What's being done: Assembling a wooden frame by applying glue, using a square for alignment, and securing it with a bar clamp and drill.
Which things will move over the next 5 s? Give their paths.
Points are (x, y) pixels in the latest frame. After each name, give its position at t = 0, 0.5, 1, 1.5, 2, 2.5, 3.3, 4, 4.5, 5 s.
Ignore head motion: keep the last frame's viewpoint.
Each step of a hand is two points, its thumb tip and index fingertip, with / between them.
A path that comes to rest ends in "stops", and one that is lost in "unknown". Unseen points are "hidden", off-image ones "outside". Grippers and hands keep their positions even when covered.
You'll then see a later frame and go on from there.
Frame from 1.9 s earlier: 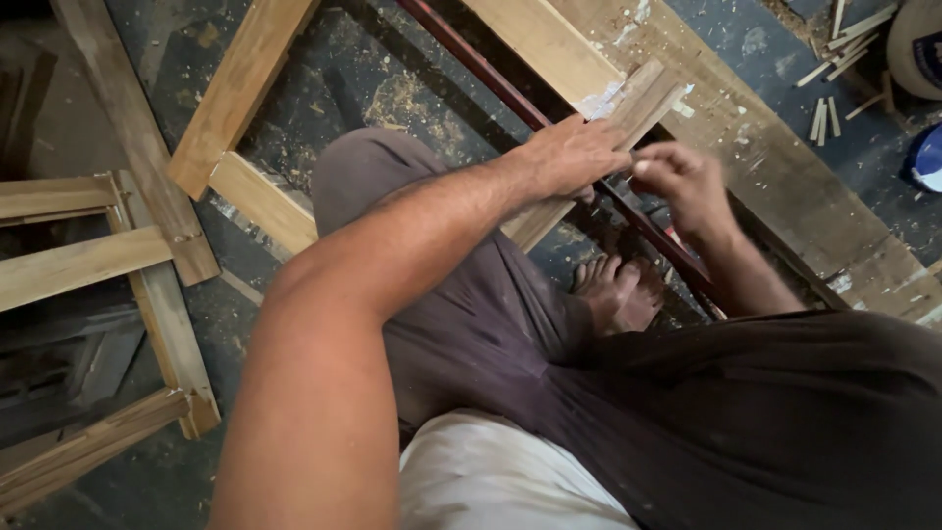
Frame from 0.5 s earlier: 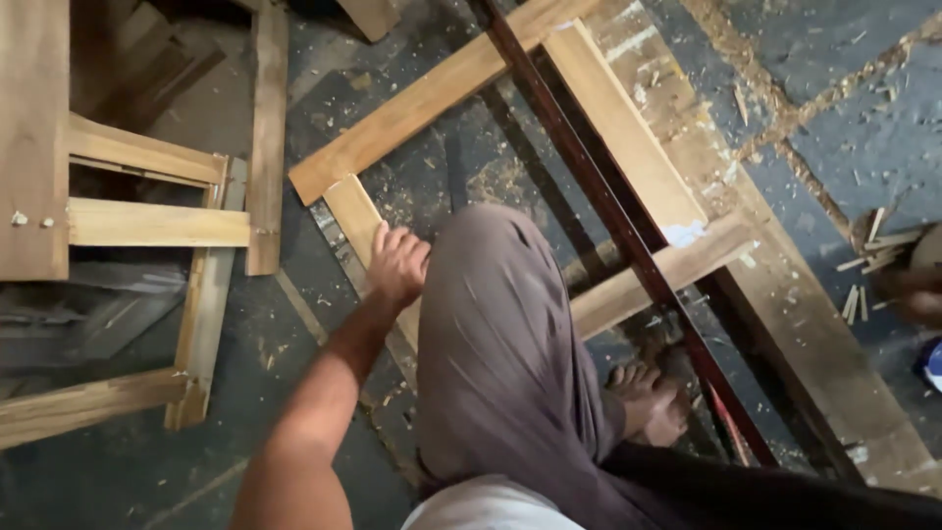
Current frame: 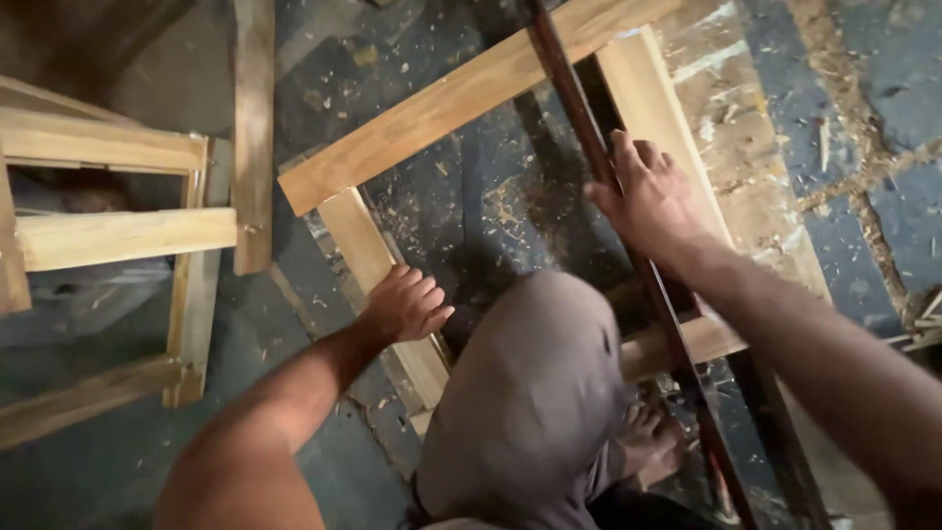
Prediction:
long red bar clamp: (626, 221) (608, 171) (611, 175) (601, 195) (609, 204) (612, 213) (600, 210) (610, 209) (600, 208) (601, 218)
left hand: (452, 311)/(429, 308) (443, 303)/(439, 289) outside outside outside outside outside outside outside outside
right hand: (592, 197)/(619, 138) (588, 161)/(605, 121) (585, 159)/(601, 125) (585, 169)/(606, 138) (597, 185)/(608, 148) (602, 190)/(613, 153) (604, 196)/(613, 156) (598, 193)/(608, 160) (600, 192)/(611, 158) (601, 200)/(608, 164)

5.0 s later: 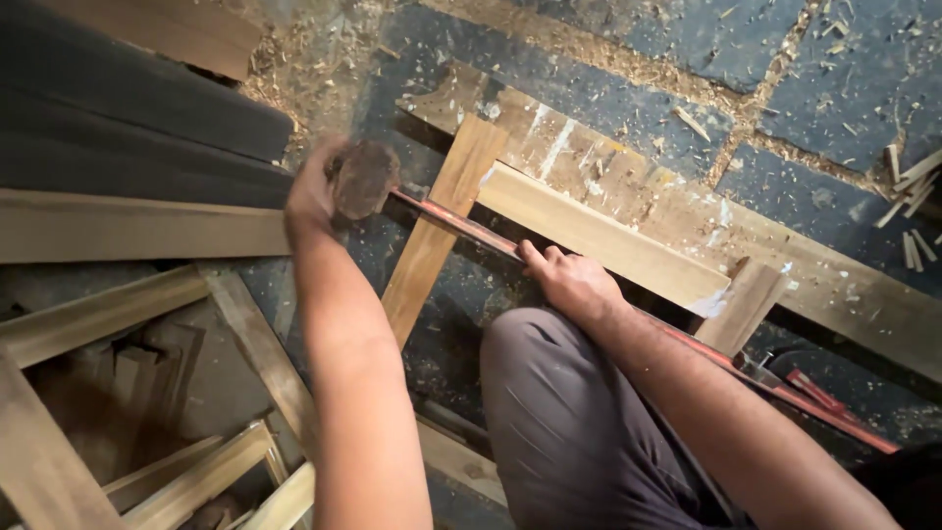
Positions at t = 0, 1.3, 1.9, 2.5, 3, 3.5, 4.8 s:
left hand: (322, 140)/(346, 137) (326, 158)/(361, 154) (314, 116)/(326, 112) (301, 164)/(290, 146) (341, 141)/(337, 146) (328, 118)/(326, 120) (291, 142)/(296, 142)

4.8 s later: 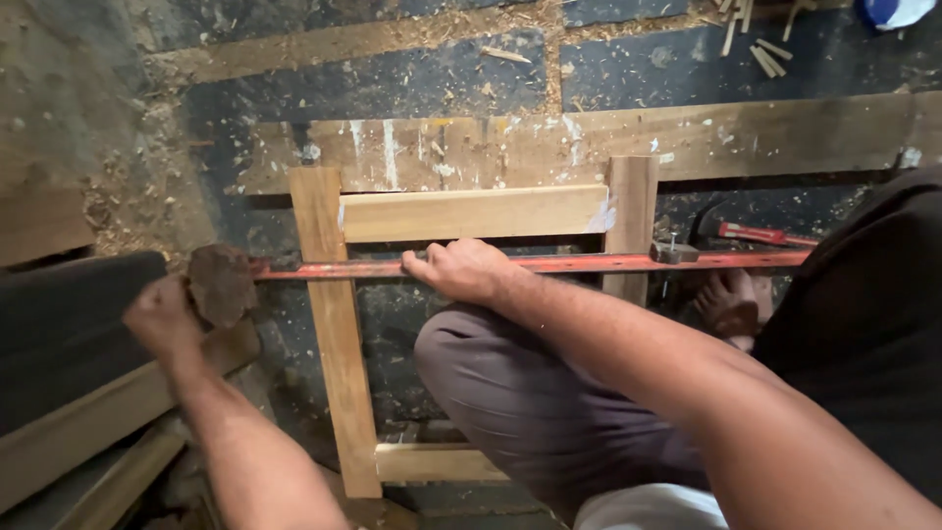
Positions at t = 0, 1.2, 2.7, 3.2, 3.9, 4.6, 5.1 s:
long red bar clamp: (474, 266) (471, 270) (469, 262) (467, 263) (467, 261) (486, 257) (488, 243)
left hand: (171, 283)/(178, 280) (230, 327)/(233, 317) (198, 259)/(195, 256) (162, 241)/(153, 251) (169, 314)/(171, 319) (221, 254)/(214, 260) (255, 282)/(252, 287)
right hand: (435, 276)/(406, 255) (430, 273)/(404, 251) (428, 264)/(416, 246) (426, 265)/(416, 250) (423, 280)/(415, 260) (430, 274)/(430, 259) (436, 268)/(439, 246)

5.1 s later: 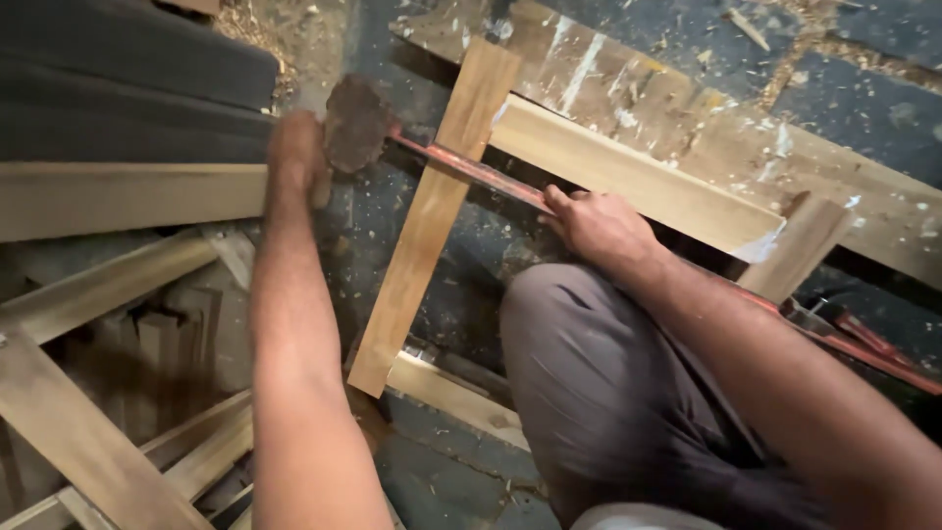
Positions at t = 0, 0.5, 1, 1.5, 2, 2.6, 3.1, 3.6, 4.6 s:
long red bar clamp: (589, 218) (586, 223) (574, 224) (561, 227) (571, 229) (562, 230) (572, 224) (562, 221) (565, 213)
left hand: (320, 136)/(314, 140) (341, 132)/(330, 124) (369, 123)/(335, 110) (313, 90)/(326, 92) (282, 21)/(290, 25) (254, 46)/(272, 71) (279, 51)/(303, 67) (278, 62)/(297, 86) (331, 88)/(322, 84)
right hand: (543, 222)/(553, 200) (530, 216)/(537, 187) (532, 218)/(530, 192) (523, 209)/(523, 196) (539, 213)/(541, 203) (528, 215)/(526, 201) (534, 216)/(531, 193) (493, 223)/(514, 188) (322, 58)/(340, 70)

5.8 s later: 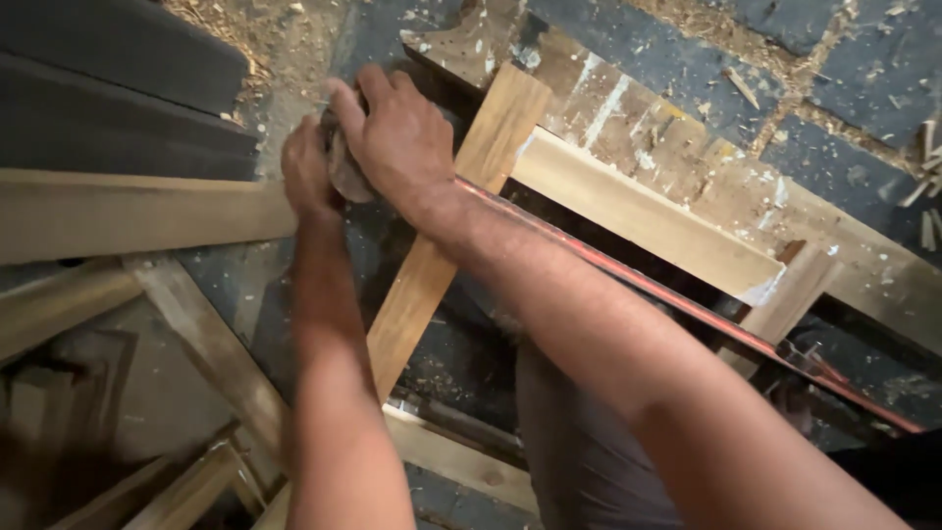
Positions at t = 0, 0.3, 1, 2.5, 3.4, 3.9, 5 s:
long red bar clamp: (589, 256) (579, 266) (593, 283) (588, 255) (620, 281) (636, 286) (642, 292)
left hand: (333, 131)/(328, 136) (345, 130)/(330, 128) (371, 131)/(346, 125) (265, 93)/(266, 98) (285, 49)/(295, 47) (334, 66)/(346, 77) (330, 97)/(349, 109)
right hand: (336, 95)/(359, 81) (497, 238)/(508, 182) (526, 278)/(540, 255) (569, 243)/(571, 235) (554, 251)/(557, 242) (575, 258)/(575, 243) (572, 257)/(591, 243)

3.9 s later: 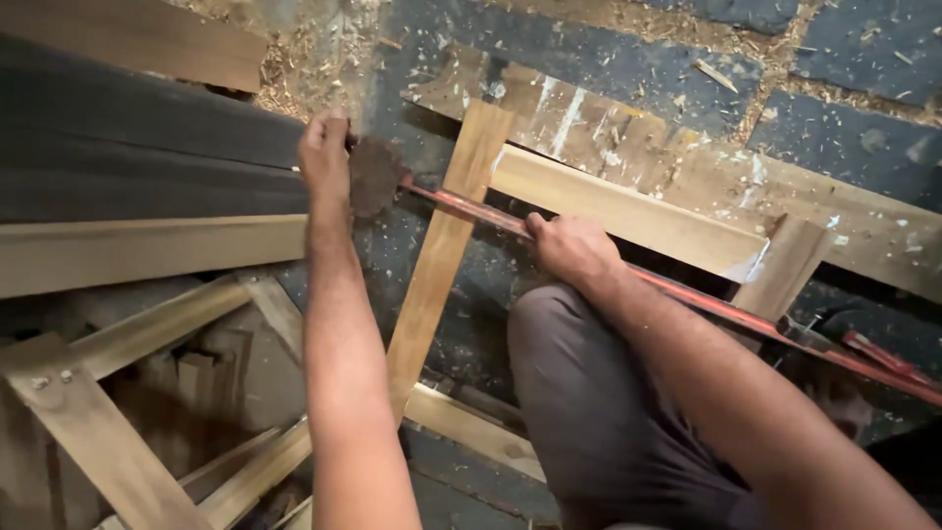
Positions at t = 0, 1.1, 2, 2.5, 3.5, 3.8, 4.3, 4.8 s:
long red bar clamp: (577, 252) (567, 248) (584, 247) (592, 235) (571, 233) (584, 257) (591, 298) (591, 298)
left hand: (336, 112)/(348, 120) (332, 130)/(347, 139) (362, 145)/(359, 141) (367, 151)/(353, 156) (323, 159)/(315, 153) (322, 231)/(299, 226) (394, 318)/(359, 312) (404, 306)/(374, 305)
right hand: (533, 238)/(537, 228) (529, 236)/(548, 226) (529, 236)/(542, 226) (532, 232)/(552, 219) (508, 223)/(523, 211) (496, 253)/(515, 226) (756, 242)/(752, 241) (753, 293)/(779, 244)

